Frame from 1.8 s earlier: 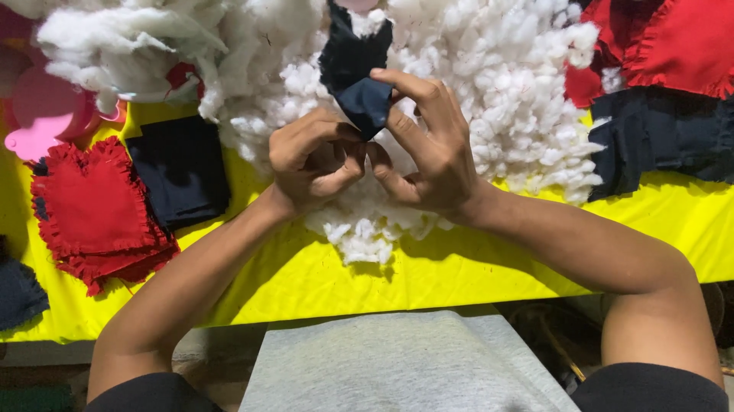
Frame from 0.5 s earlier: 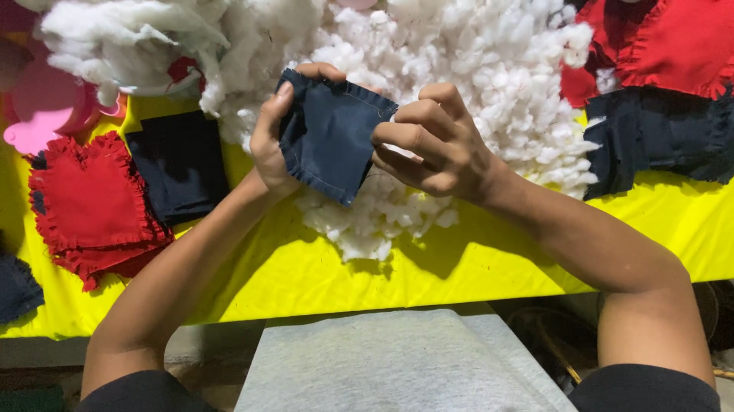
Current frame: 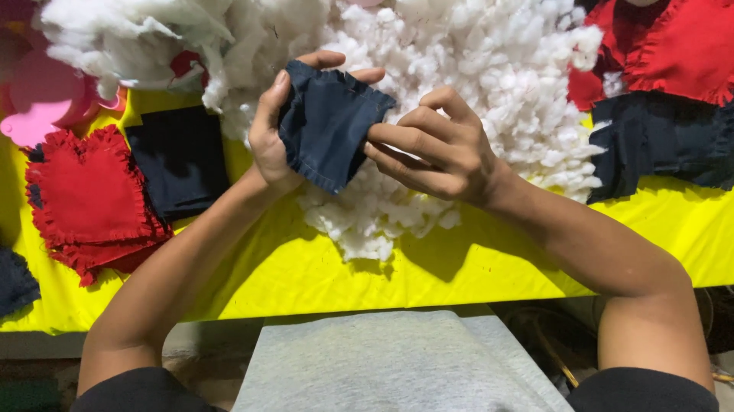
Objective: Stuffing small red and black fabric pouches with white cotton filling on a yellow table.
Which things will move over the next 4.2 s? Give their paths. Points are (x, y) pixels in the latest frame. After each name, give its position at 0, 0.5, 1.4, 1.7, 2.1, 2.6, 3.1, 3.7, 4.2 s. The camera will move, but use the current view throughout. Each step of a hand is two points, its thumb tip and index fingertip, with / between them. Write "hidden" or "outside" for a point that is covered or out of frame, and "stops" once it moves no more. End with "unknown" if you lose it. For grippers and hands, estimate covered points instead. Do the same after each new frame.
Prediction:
dark navy fabric pouch: (330, 126) (328, 119) (388, 95) (376, 116) (369, 146) (337, 134) (338, 130) (337, 130) (346, 137)
white cotton tuft: hidden hidden hidden hidden hidden hidden (371, 155) (355, 154) hidden
left hand: (283, 77)/(338, 65) (281, 68)/(337, 54) (370, 177)/(338, 120) (385, 157)/(371, 52) (393, 166)/(378, 90) (364, 132)/(336, 74) (365, 137)/(335, 71) (362, 140)/(338, 75) (367, 143)/(345, 74)
right hand: (370, 144)/(366, 149) (354, 175)/(357, 158) (357, 150)/(396, 121) (386, 135)/(406, 144) (371, 186)/(397, 179) (374, 89)/(377, 58) (382, 148)/(378, 150) (368, 153)/(363, 145) (350, 198)/(365, 147)

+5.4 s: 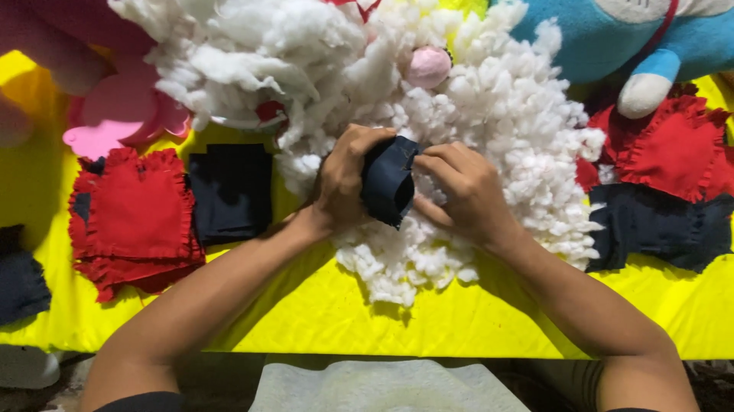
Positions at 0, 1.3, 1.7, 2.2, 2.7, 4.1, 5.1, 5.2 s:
dark navy fabric pouch: (389, 180) (394, 184) (406, 190) (402, 192) (402, 185) (396, 181) (394, 185) (394, 187)
left hand: (408, 206)/(390, 130) (407, 188)/(394, 132) (416, 189)/(403, 142) (403, 172)/(400, 139) (411, 177)/(399, 132) (416, 196)/(391, 133) (415, 196)/(386, 134) (412, 202)/(388, 137)
right hand: (406, 190)/(412, 164) (431, 209)/(425, 211) (422, 199)/(422, 207) (398, 210)/(408, 204) (409, 227)/(410, 212) (431, 148)/(435, 141) (425, 190)/(430, 187) (425, 190)/(426, 189)

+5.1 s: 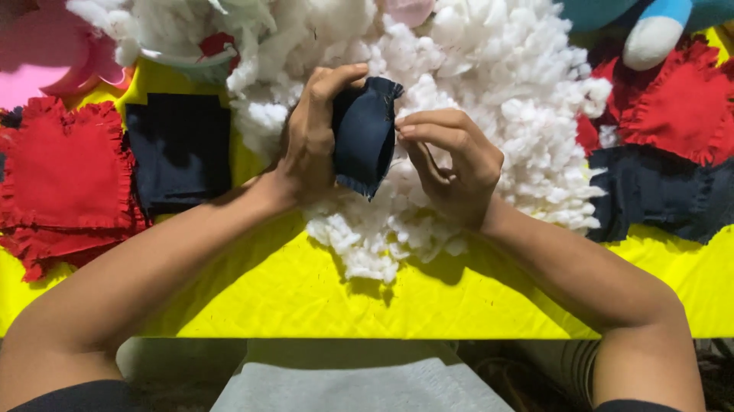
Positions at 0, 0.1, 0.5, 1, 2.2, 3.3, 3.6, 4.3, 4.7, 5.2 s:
dark navy fabric pouch: (366, 136) (366, 138) (365, 137) (368, 140) (348, 159) (363, 137) (371, 146) (374, 161) (361, 156) (368, 164)
white cotton tuft: hidden hidden hidden hidden hidden (422, 174) (395, 157) hidden hidden hidden
left hand: (392, 151)/(354, 68) (389, 159)/(357, 71) (390, 154)/(360, 72) (368, 112)/(360, 77) (361, 135)/(359, 105) (368, 123)/(359, 76) (381, 133)/(367, 85) (390, 147)/(388, 112) (388, 149)/(396, 166) (375, 148)/(379, 132)
right hand: (403, 139)/(408, 132) (402, 138)/(403, 135) (404, 150)/(418, 146) (417, 127)/(430, 101) (433, 129)/(415, 104) (406, 178)/(438, 177) (401, 169)/(400, 162) (389, 169)/(395, 145) (378, 158)/(398, 158) (391, 170)/(400, 159)

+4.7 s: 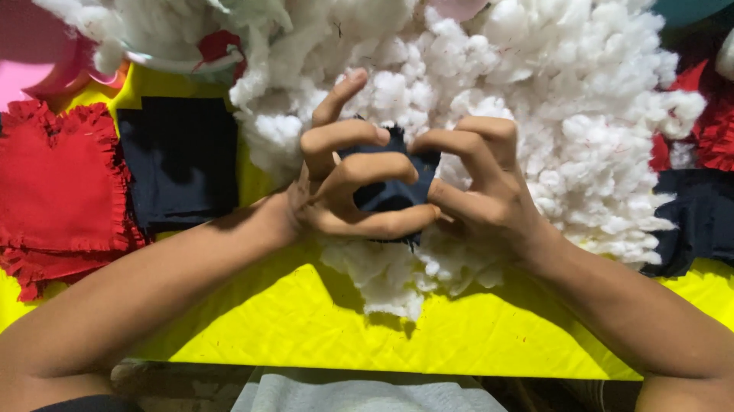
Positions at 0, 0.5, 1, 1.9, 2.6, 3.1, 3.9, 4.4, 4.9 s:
dark navy fabric pouch: (392, 189) (401, 202) (406, 214) (398, 176) (404, 191) (382, 183) (393, 187) (407, 183) (413, 195)
white cotton tuft: hidden hidden hidden (493, 112) (461, 148) (479, 174) (523, 179) (467, 182) hidden
left hand: (427, 184)/(437, 209) (412, 188)/(418, 167) (419, 186)/(436, 194) (392, 185)/(391, 140) (405, 211)/(423, 153) (377, 192)/(409, 147) (366, 211)/(421, 160) (400, 194)/(428, 142) (385, 223)/(435, 150)
right hand: (412, 192)/(435, 188) (429, 210)/(439, 192) (415, 186)/(440, 197) (485, 99)/(493, 96) (487, 149)/(501, 131) (512, 163)/(521, 159) (506, 169)/(483, 138) (457, 202)/(467, 191) (438, 231)/(475, 201)

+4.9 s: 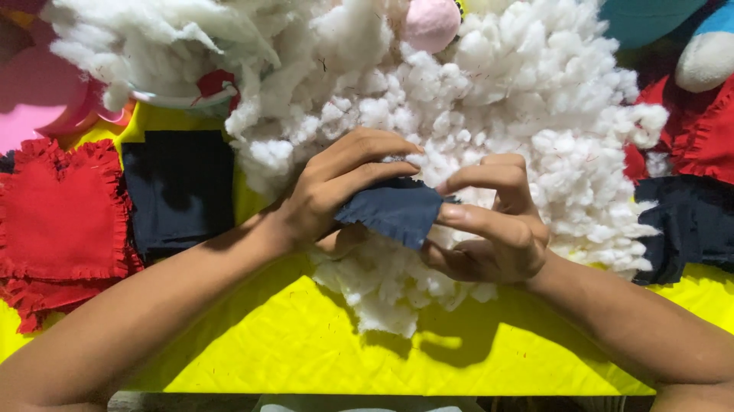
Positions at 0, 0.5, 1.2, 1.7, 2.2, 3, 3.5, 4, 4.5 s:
dark navy fabric pouch: (395, 211) (400, 202) (407, 215) (401, 224) (402, 221) (427, 201) (412, 196) (420, 200) (408, 206)
left hand: (366, 236)/(413, 169) (385, 219)/(404, 161) (395, 226)/(413, 181) (391, 237)/(414, 187) (382, 243)/(413, 179) (398, 197)/(404, 178) (401, 194)/(401, 177) (399, 202)/(402, 184) (390, 204)/(396, 183)
right hand: (422, 245)/(452, 213) (433, 209)/(446, 190) (421, 225)/(443, 221) (405, 237)/(393, 227) (409, 235)/(427, 221) (425, 198)/(420, 214) (422, 204)/(446, 234) (392, 198)/(408, 197) (467, 271)/(418, 216)

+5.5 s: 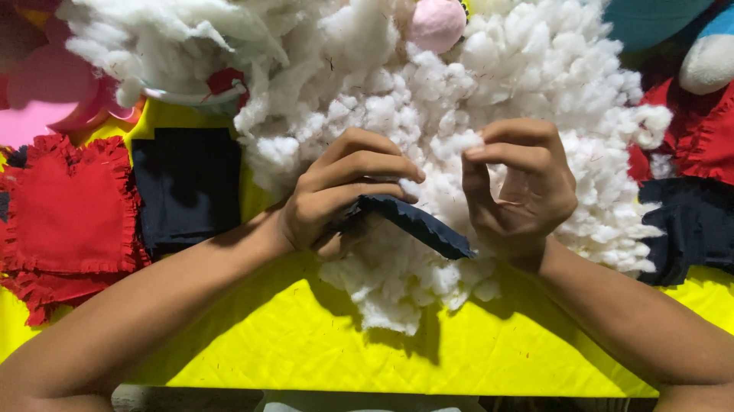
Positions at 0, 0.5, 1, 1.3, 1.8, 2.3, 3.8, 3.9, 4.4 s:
dark navy fabric pouch: (411, 223) (415, 227) (413, 240) (404, 224) (392, 184) (400, 183) (382, 141) (391, 154) (396, 163)
left hand: (376, 224)/(410, 195) (381, 205)/(424, 176) (369, 237)/(414, 215) (375, 220)/(406, 199) (356, 183)/(377, 169) (367, 184)/(394, 161) (342, 147)/(350, 149) (354, 159)/(362, 141) (360, 164)/(382, 126)
right hand: (467, 146)/(469, 151) (454, 162)/(478, 106) (405, 195)/(414, 183) (460, 189)/(465, 185) (452, 207)/(464, 197) (452, 193)/(472, 183) (410, 194)/(439, 150) (396, 194)/(422, 170) (387, 233)/(407, 201)

